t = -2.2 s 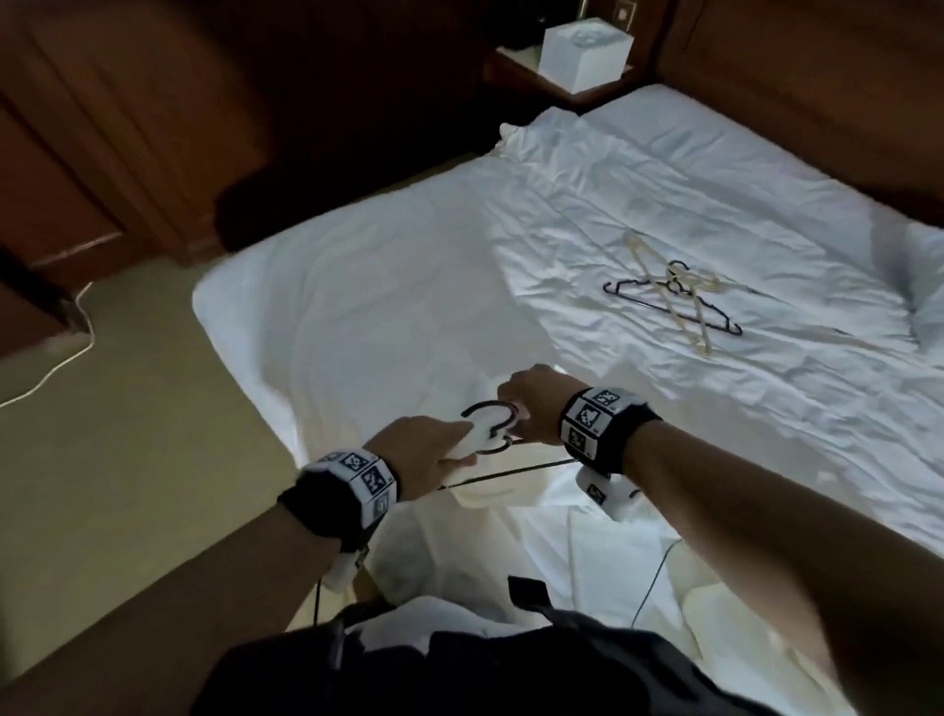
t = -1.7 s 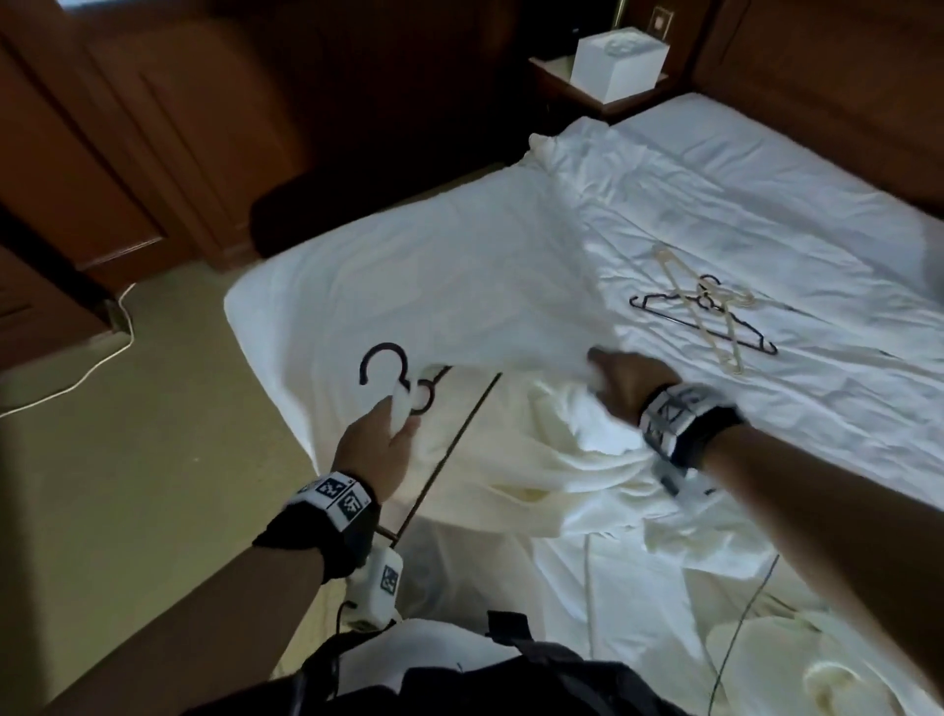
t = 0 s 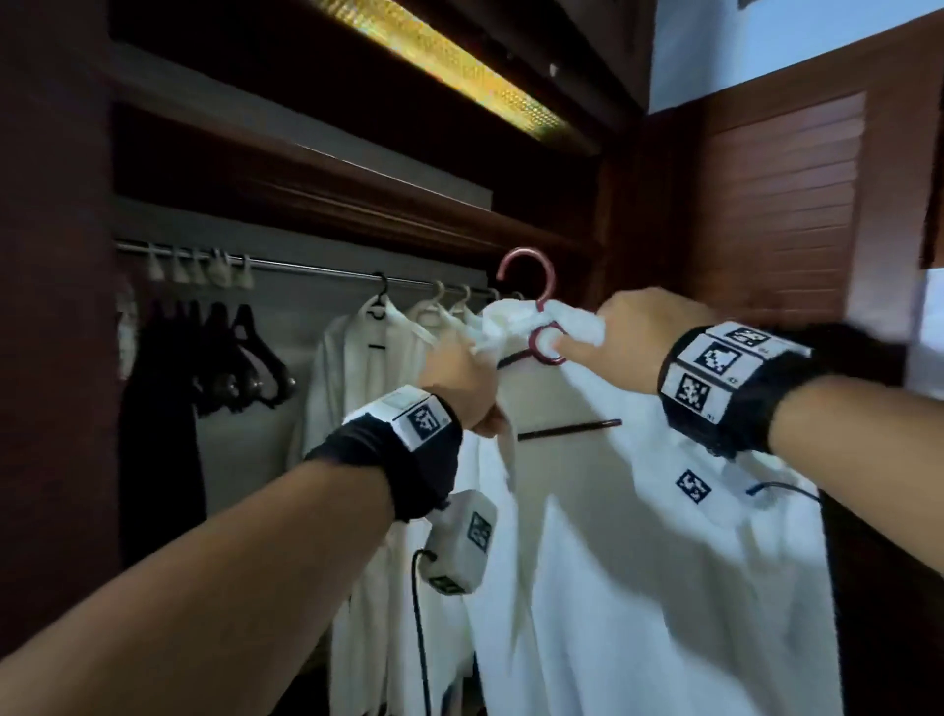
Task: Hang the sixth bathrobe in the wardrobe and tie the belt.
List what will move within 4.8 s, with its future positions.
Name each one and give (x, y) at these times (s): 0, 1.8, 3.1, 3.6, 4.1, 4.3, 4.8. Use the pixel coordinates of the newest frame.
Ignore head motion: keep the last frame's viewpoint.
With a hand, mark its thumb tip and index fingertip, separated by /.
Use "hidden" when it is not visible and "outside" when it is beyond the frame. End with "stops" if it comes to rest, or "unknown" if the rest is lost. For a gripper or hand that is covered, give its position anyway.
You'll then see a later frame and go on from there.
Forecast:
white bathrobe with red emblem: (634, 546) (353, 358) (381, 367) (373, 365) (367, 387) (363, 410) (366, 434)
dark red plastic hanger: (543, 369) (338, 309) (360, 320) (359, 317) (366, 323) (363, 323) hidden
left hand: (483, 355)/(487, 377) (356, 289)/(337, 278) (380, 293)/(358, 268) (345, 297)/(343, 302) (358, 315)/(341, 315) (352, 348)/(330, 319) (374, 541)/(363, 527)
right hand: (538, 333)/(596, 356) (379, 279)/(379, 271) (401, 299)/(401, 285) (410, 328)/(401, 324) (402, 339)/(401, 321) (400, 367)/(404, 330) (395, 505)/(381, 497)

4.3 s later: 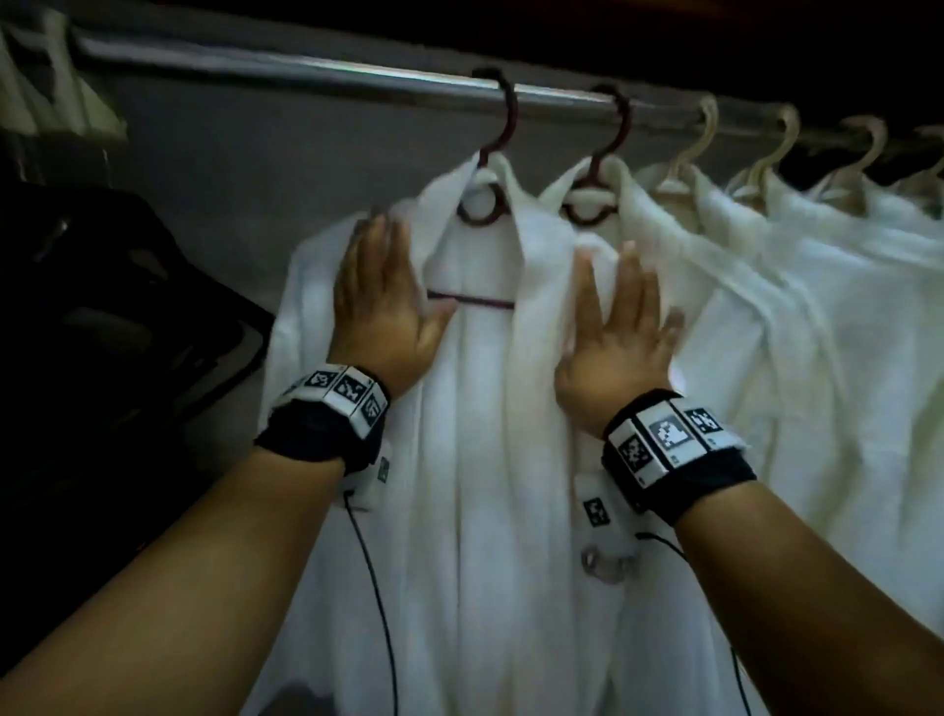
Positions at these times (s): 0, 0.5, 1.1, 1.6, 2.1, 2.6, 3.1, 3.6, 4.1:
white bathrobe with red emblem: (465, 472) (493, 480) (498, 518) (510, 522) (513, 536) (516, 533) (511, 518) (468, 520) (493, 516)
left hand: (448, 303)/(395, 228) outside/(471, 687) (395, 621)/(378, 625) (428, 681)/(434, 663) (415, 688)/(427, 686) outside (426, 573)/(404, 553) (374, 682)/(402, 670) outside
right hand: (571, 357)/(591, 254) (537, 693)/(507, 662) (548, 658)/(556, 629) (509, 689)/(533, 669) outside outside/(454, 690) (489, 681)/outside outside/(483, 690) outside

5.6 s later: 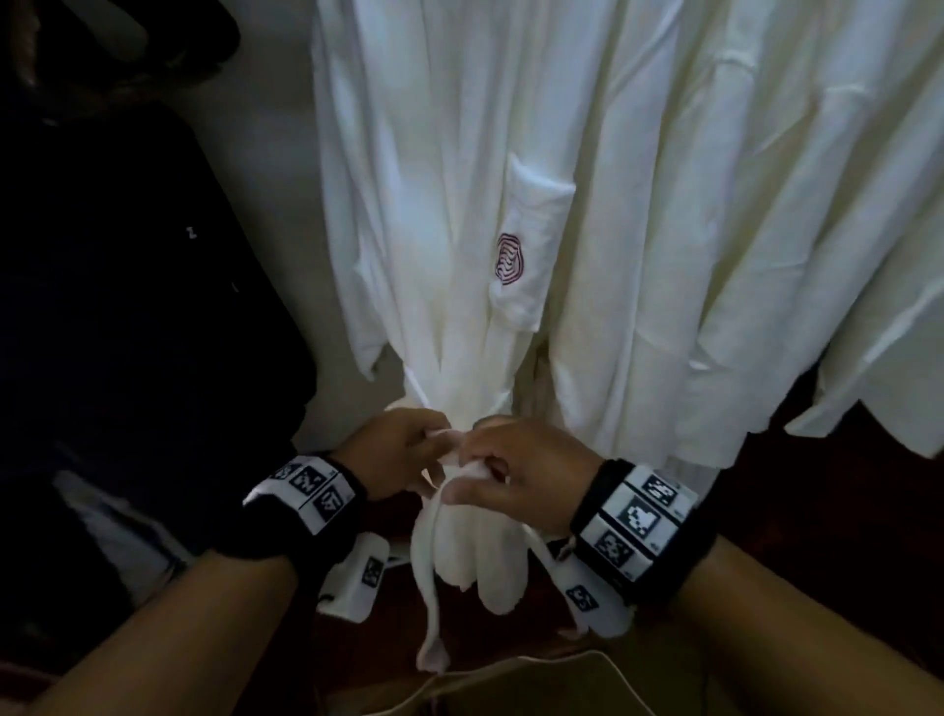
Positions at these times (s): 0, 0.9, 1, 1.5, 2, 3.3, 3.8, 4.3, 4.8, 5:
white bathrobe with red emblem: (472, 281) (468, 246) (456, 259) (465, 280) (463, 275) (447, 286) (434, 264) (445, 204) (446, 104) (480, 67)
left hand: (454, 435)/(444, 458) (432, 470)/(424, 483) (440, 468)/(432, 481) (394, 484)/(384, 495) (411, 468)/(401, 476) (384, 475)/(384, 486) (360, 385)/(356, 380) (362, 284)/(357, 275) outside outside
right hand: (441, 495)/(473, 486) (543, 206)/(528, 171) (469, 229)/(448, 202) (443, 417)/(441, 415) (448, 506)/(469, 458) (503, 434)/(504, 433) (421, 414)/(437, 457) (506, 312)/(521, 312) outside outside

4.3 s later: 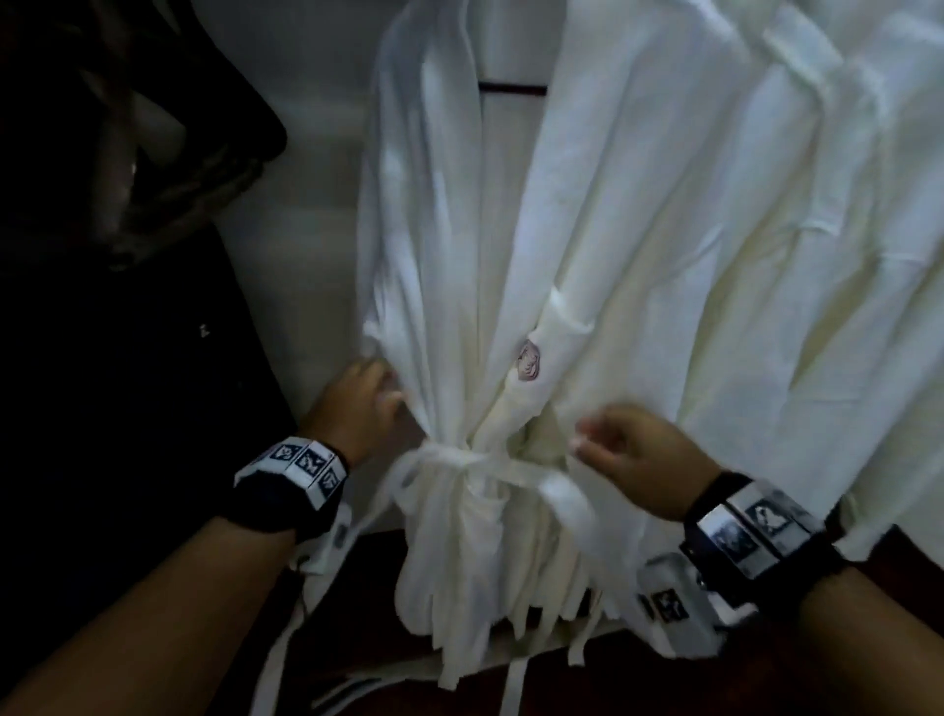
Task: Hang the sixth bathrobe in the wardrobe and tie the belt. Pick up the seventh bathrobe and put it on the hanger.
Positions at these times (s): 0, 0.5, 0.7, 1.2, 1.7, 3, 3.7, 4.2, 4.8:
white bathrobe with red emblem: (501, 325) (523, 238) (560, 208) (636, 213) (636, 213) hidden hidden hidden hidden
dark red plastic hanger: (512, 87) outside outside outside hidden hidden hidden hidden hidden
left hand: (395, 395)/(390, 384) outside outside outside outside unknown
right hand: (570, 444)/(582, 442) (631, 64)/(638, 70) (679, 64)/(680, 68) (855, 319)/(851, 270) unknown

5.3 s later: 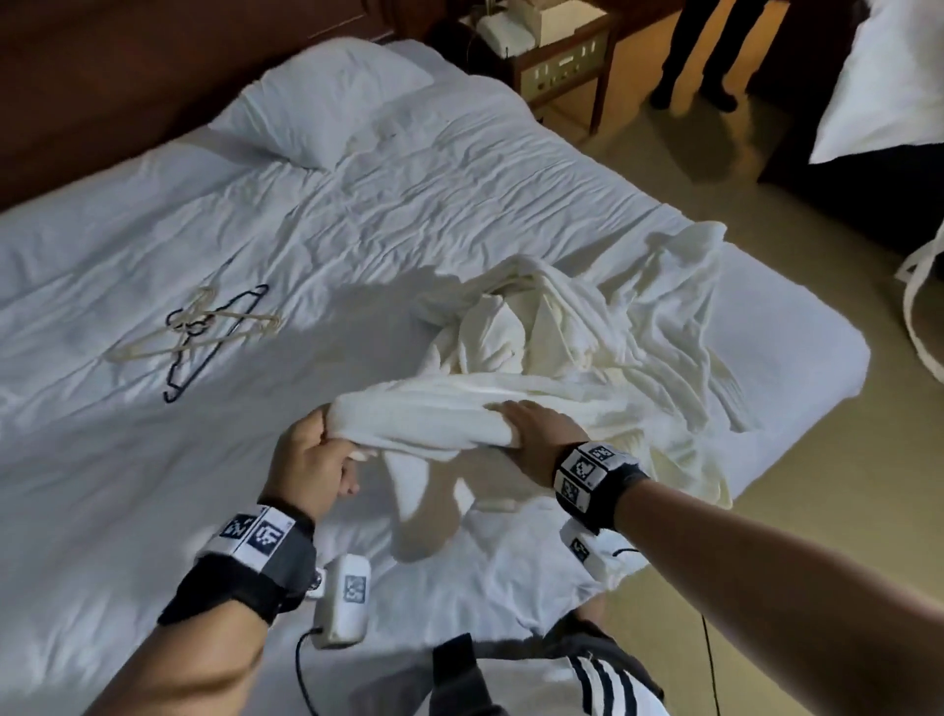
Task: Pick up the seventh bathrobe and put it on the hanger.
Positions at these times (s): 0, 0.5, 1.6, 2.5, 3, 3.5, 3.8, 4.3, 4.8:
white bathrobe with red emblem: (546, 391) (272, 573) (311, 522) (375, 529) (378, 523) (298, 505) (262, 550) (233, 579) (270, 604)
cream plastic hanger: (195, 331) (195, 331) (195, 331) (195, 331) (186, 367) (130, 319) outside (59, 405) (46, 483)
left hand: (356, 449)/(375, 434) outside (102, 444)/(86, 443) (216, 520)/(198, 492) (218, 521)/(207, 492) (86, 488)/(96, 477) (11, 601)/(32, 562) outside outside
right hand: (487, 445)/(486, 408) (173, 570)/(188, 525) (222, 435)/(235, 432) (265, 379)/(238, 336) (253, 380)/(255, 372) (206, 427)/(203, 396) (113, 517)/(128, 504) (174, 456)/(194, 456) (142, 558)/(176, 529)

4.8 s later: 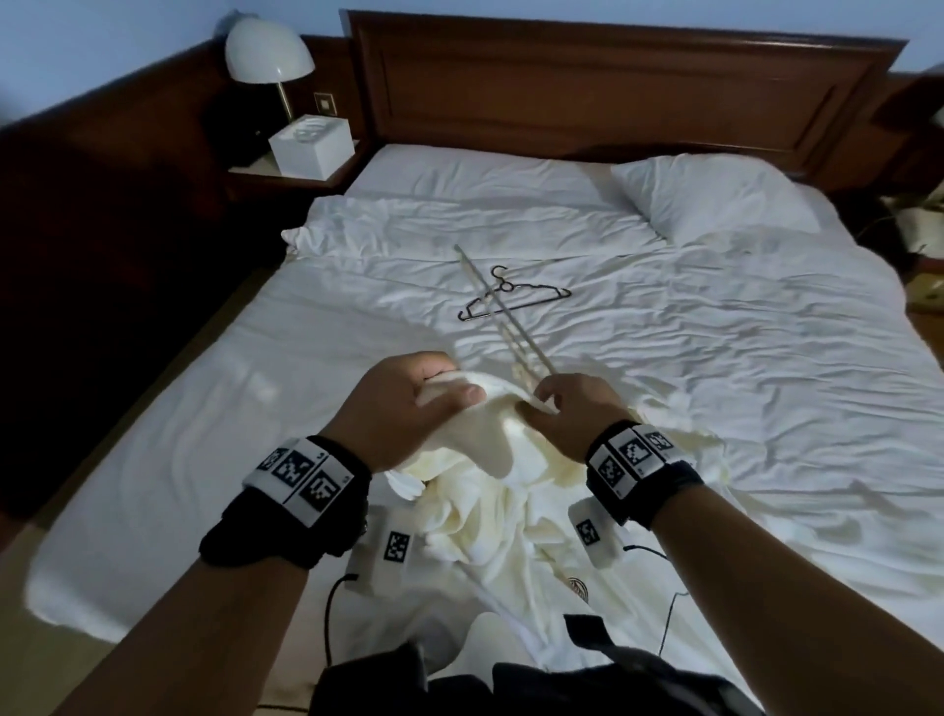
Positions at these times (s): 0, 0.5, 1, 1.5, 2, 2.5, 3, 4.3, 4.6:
white bathrobe with red emblem: (501, 502) (491, 486) (495, 517) (475, 463) (494, 499) (455, 463) (463, 453) (488, 493) (480, 493)
cream plastic hanger: (509, 325) (564, 309) (472, 347) (601, 347) (476, 205) (542, 353) (570, 322) (571, 329) (556, 298)
left hand: (480, 388)/(447, 404) (370, 489)/(366, 495) (459, 406)/(455, 432) (296, 340)/(299, 364) (487, 432)/(469, 385) (351, 316)/(368, 333) (345, 348)/(330, 353) (423, 372)/(433, 395) (399, 365)/(428, 384)
right hand: (515, 406)/(533, 407) (579, 412)/(600, 419) (477, 457)/(495, 437) (582, 409)/(590, 411) (510, 346)/(515, 347) (530, 415)/(540, 424) (570, 362)/(590, 409) (621, 390)/(603, 393) (610, 393)/(599, 413)

